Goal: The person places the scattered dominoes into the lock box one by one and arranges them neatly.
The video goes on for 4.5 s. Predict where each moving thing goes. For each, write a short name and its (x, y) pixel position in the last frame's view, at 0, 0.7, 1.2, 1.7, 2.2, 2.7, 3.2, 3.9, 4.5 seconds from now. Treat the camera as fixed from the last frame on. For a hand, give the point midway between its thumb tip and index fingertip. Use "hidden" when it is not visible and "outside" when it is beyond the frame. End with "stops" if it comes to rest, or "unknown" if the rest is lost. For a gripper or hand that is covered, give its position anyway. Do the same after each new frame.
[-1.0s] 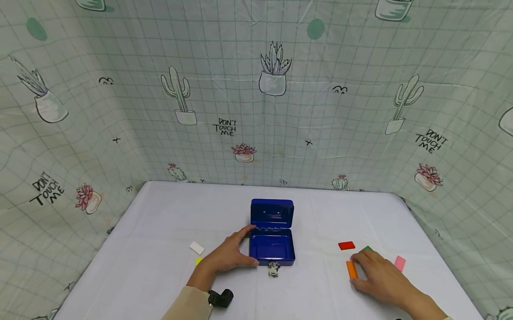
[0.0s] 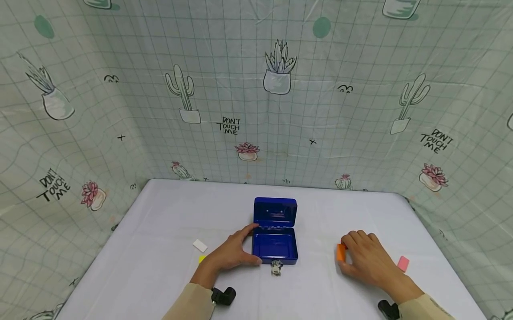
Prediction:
orange domino: (341, 253) (315, 239) (292, 235) (269, 237) (258, 240) stops
right hand: (342, 250) (317, 237) (295, 234) (272, 236) (262, 239) (259, 238) (260, 240) (260, 240) (272, 235)

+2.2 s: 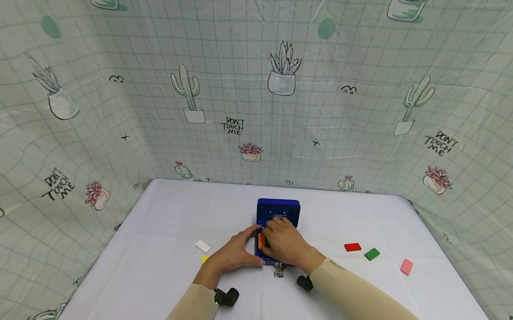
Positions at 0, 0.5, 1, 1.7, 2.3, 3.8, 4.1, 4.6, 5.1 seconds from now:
right hand: (265, 240) (262, 240) (263, 241) (263, 241) (275, 237) (342, 246) (344, 251) (356, 248) (355, 249)

